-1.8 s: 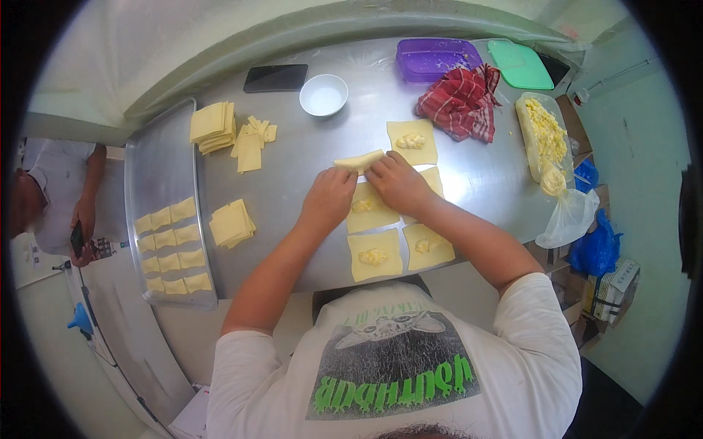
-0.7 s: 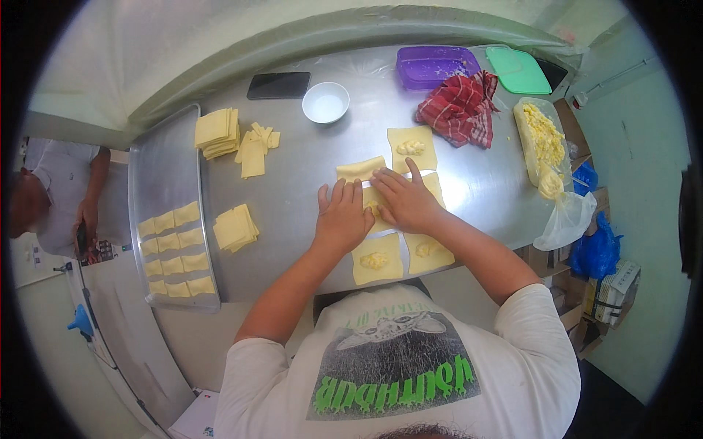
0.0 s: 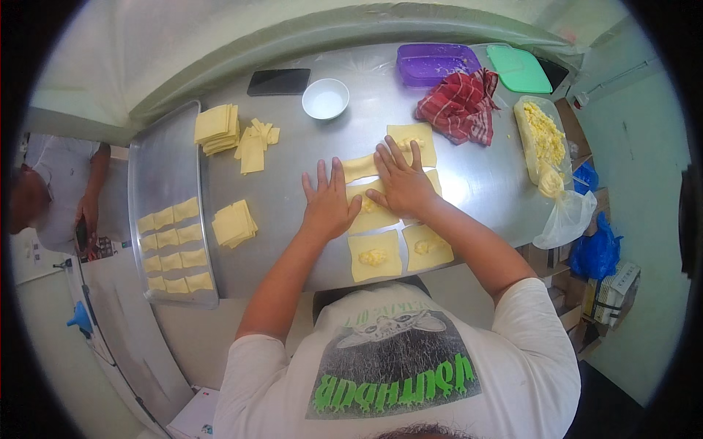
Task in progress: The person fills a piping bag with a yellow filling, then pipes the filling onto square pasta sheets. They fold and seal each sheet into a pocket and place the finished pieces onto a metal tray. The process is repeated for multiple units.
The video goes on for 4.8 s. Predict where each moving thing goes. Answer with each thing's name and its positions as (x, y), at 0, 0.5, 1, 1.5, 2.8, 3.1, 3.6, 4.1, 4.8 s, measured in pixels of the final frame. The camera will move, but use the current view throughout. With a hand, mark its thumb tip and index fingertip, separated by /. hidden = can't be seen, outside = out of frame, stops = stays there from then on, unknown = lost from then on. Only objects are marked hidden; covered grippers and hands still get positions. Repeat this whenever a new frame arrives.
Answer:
left hand: (356, 197)/(336, 165) (343, 195)/(328, 164) (355, 208)/(359, 181) (345, 210)/(350, 179) (347, 206)/(349, 180) (357, 207)/(361, 179) (343, 207)/(347, 180) (346, 203)/(333, 165) (335, 178)/(326, 142)
right hand: (368, 191)/(380, 152) (373, 189)/(383, 154) (360, 208)/(365, 180) (375, 204)/(372, 180) (378, 203)/(381, 177) (360, 207)/(365, 179) (378, 203)/(376, 181) (372, 197)/(383, 153) (374, 175)/(366, 139)

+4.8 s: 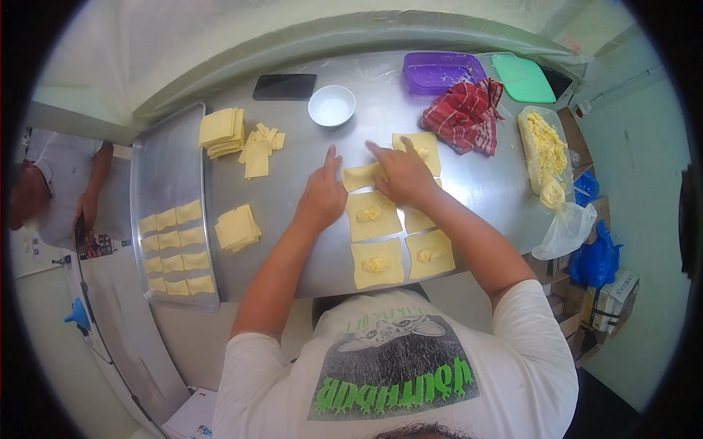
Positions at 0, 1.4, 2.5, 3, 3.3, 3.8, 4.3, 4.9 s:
yellow filled pasta sheet: (362, 177) (230, 200) (153, 199) (143, 202) stops
left hand: (340, 184)/(332, 148) (217, 212)/(218, 193) (143, 203)/(139, 196) (134, 213)/(132, 200) (218, 212)/(222, 198) (314, 252)/(315, 239) (305, 256)/(306, 244) (312, 248)/(313, 236)
right hand: (378, 182)/(372, 146) (233, 212)/(233, 198) (157, 197)/(156, 189) (211, 187)/(195, 183) (378, 177)/(369, 167) (329, 125)/(340, 111) (361, 214)/(357, 200) (361, 218)/(355, 197)

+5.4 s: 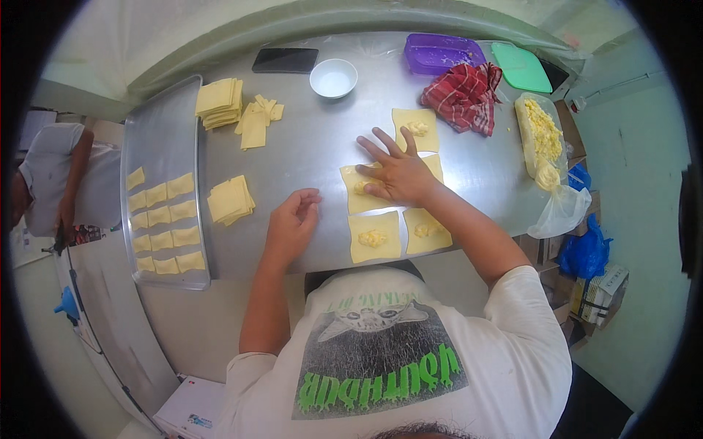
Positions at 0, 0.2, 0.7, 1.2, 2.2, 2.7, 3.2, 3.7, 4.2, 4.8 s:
left hand: (312, 208)/(313, 195) (313, 198)/(314, 186) (345, 177)/(351, 160) (347, 174)/(352, 162) (353, 221)/(364, 211) (372, 247)/(373, 216) (377, 249)/(372, 216) (378, 238)/(351, 193) (371, 236)/(344, 194) (367, 240)/(362, 213)
right hand: (367, 188)/(364, 168) (391, 173)/(393, 157) (389, 168)/(372, 151) (387, 170)/(377, 170) (391, 219)/(383, 207) (388, 231)/(381, 206) (390, 233)/(386, 207) (379, 231)/(388, 187) (386, 226)/(392, 185) (376, 238)/(382, 214)

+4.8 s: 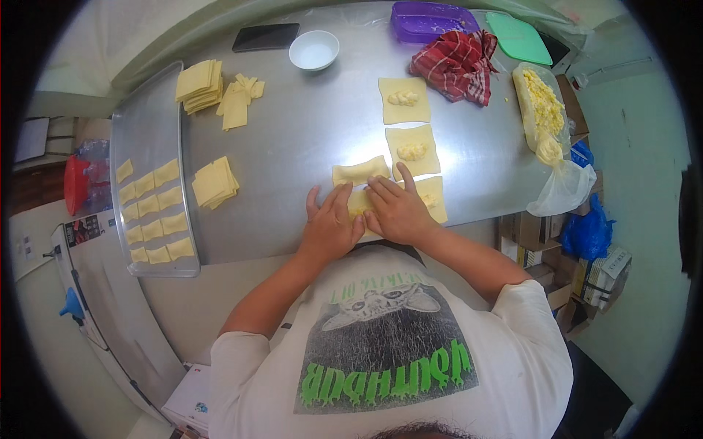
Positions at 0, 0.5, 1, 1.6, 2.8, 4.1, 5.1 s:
yellow filled pasta sheet: (360, 172) (359, 172) (360, 173) (352, 176) (147, 152) (141, 160) (141, 160)
left hand: (356, 217)/(350, 188) (361, 219)/(353, 186) (357, 208)/(334, 165) (332, 178)/(329, 143) (158, 266)/(153, 251) (188, 240)/(187, 218) (294, 240)/(295, 216)
right hand: (366, 215)/(372, 189) (375, 208)/(380, 181) (368, 198)/(383, 153) (363, 183)/(353, 161) (150, 157)/(151, 144) (315, 68)/(329, 52) (377, 217)/(376, 193)

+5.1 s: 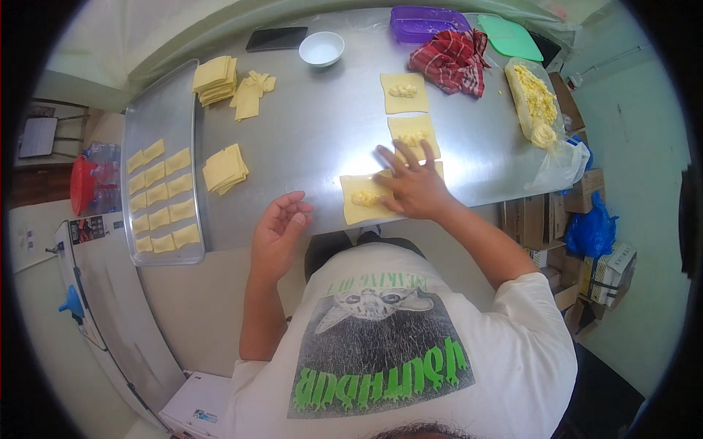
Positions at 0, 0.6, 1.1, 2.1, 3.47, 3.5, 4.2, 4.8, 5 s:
left hand: (301, 215)/(303, 194) (313, 199)/(312, 182) (348, 187)/(354, 169) (354, 222)/(364, 212) (363, 254)/(356, 223) (364, 253)/(354, 220) (365, 250)/(349, 209) (360, 248)/(348, 209) (350, 242)/(348, 210)
right hand: (382, 201)/(381, 180) (392, 192)/(389, 170) (386, 180)/(371, 166) (391, 221)/(385, 211) (387, 249)/(387, 220) (383, 248)/(385, 216) (379, 247)/(390, 199) (384, 243)/(395, 198) (391, 239)/(393, 203)

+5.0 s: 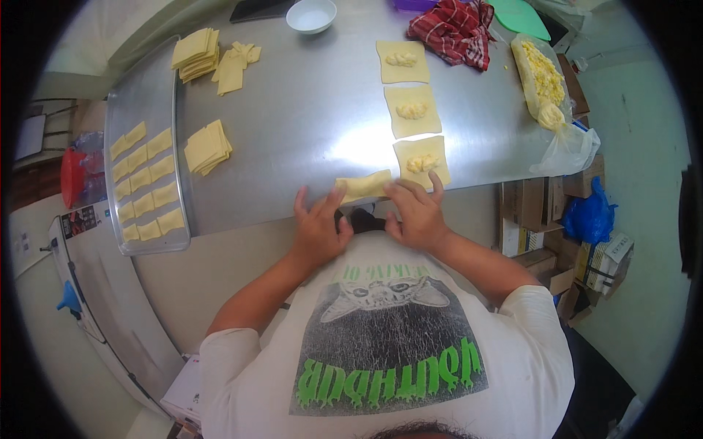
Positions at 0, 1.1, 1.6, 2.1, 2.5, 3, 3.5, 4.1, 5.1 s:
yellow filled pasta sheet: (364, 187) (359, 187) (353, 188) (335, 185) (169, 113) (164, 119) (157, 121) stops
left hand: (342, 222)/(339, 187) (342, 215)/(338, 183) (341, 195)/(346, 158) (313, 189)/(303, 149) (195, 228)/(188, 207) (158, 239)/(154, 222) (164, 225)/(162, 205) (331, 192)/(336, 168) (301, 183)/(300, 164)
right hand: (386, 218)/(389, 179) (376, 200)/(370, 161) (367, 194)/(356, 173) (347, 197)/(330, 180) (169, 117)/(169, 102) (166, 124)/(162, 117) (171, 147)/(158, 139) (332, 49)/(335, 24) (410, 40)/(401, 36)

